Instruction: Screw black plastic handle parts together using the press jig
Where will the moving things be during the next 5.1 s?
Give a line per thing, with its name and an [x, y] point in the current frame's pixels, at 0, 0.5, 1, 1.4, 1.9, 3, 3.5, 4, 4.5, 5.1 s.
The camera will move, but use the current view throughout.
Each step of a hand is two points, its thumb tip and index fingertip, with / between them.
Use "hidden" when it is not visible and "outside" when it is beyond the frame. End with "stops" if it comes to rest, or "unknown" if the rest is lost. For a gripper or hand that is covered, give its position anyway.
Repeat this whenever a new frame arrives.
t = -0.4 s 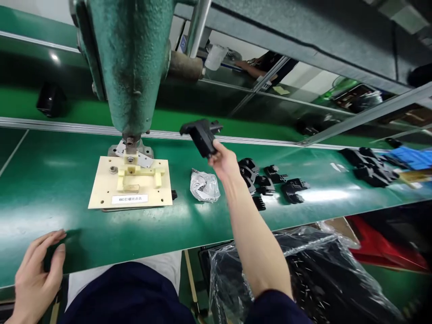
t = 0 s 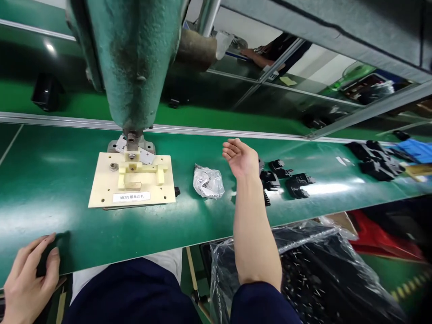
black curved handle part: [266, 199] [256, 200] [250, 202] [145, 241] [136, 238] [188, 226] [196, 222] [164, 226] [122, 247] [105, 243]
black rectangular plastic housing: [47, 92] [47, 92] [47, 92] [47, 92] [47, 92] hidden hidden [32, 208] [61, 258] [81, 282]
right hand: [234, 137]/[229, 140] [248, 194]/[262, 192] [243, 203]/[251, 207] [161, 231]/[152, 238] [140, 244]/[139, 230] [182, 227]/[190, 213] [193, 229]/[200, 221] [160, 238]/[150, 241] [109, 260]/[117, 264] [118, 242]/[121, 248]

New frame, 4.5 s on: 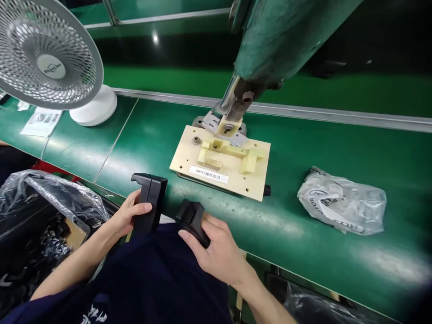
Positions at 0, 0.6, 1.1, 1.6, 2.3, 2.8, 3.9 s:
black curved handle part: [193, 221] [177, 210] [175, 220] [176, 220] [173, 223] [164, 219] [241, 198]
black rectangular plastic housing: [149, 202] [159, 226] [155, 212] [157, 233] [156, 229] [149, 243] [214, 204]
left hand: [153, 204]/[154, 197] [164, 202]/[168, 220] [162, 206]/[157, 216] [164, 210]/[159, 230] [161, 211]/[158, 225] [157, 208]/[157, 230] [187, 210]/[192, 201]
right hand: [184, 224]/[188, 232] [190, 216]/[191, 222] [177, 228]/[184, 231] [184, 227]/[191, 239] [183, 229]/[185, 237] [178, 231]/[186, 247] [206, 232]/[230, 205]

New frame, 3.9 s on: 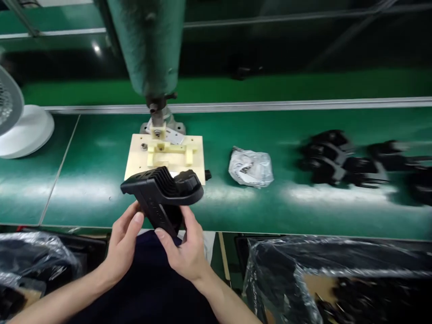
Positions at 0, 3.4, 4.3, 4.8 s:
left hand: [140, 213]/[146, 203] [85, 202]/[87, 194] [7, 304]/[6, 308] [32, 269]/[36, 270]

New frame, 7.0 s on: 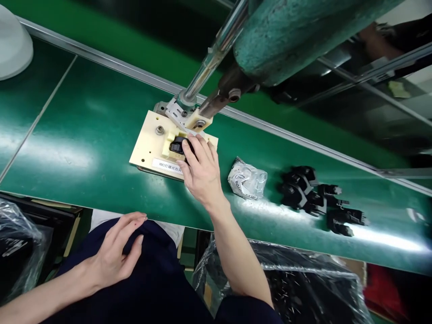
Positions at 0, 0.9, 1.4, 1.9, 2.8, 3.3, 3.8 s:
small metal screw: hidden [272, 192] [191, 222] [182, 211] [189, 146] [189, 132] [190, 128]
left hand: [137, 234]/[145, 217] [149, 212]/[158, 203] [198, 213]/[190, 225] [181, 213]/[177, 219] [175, 142]/[177, 138] [195, 129]/[195, 113] [196, 125]/[190, 116]
right hand: [183, 159]/[181, 144] [276, 191]/[273, 193] [196, 223]/[191, 227] [185, 214]/[182, 212] [194, 149]/[187, 152] [192, 132]/[184, 130] [200, 128]/[194, 132]

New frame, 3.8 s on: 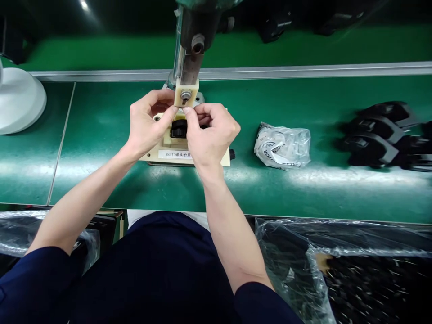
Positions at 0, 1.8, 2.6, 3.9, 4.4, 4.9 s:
black curved handle part: [180, 129] [180, 129] [180, 129] [202, 204] [349, 191] [374, 161]
left hand: [183, 104]/[178, 98] [172, 120]/[171, 99] [136, 183]/[137, 169] [145, 187]/[154, 173] unknown

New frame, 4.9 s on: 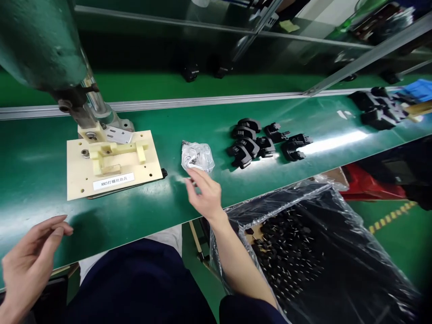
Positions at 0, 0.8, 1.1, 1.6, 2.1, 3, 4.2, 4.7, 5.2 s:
black curved handle part: hidden hidden hidden outside outside [116, 240] [119, 156] stops
small black knob with metal pin: hidden hidden hidden hidden hidden [130, 243] [107, 161] stops
small metal screw: hidden hidden hidden hidden hidden hidden hidden [206, 159] [149, 211]
left hand: [63, 227]/[64, 219] outside unknown

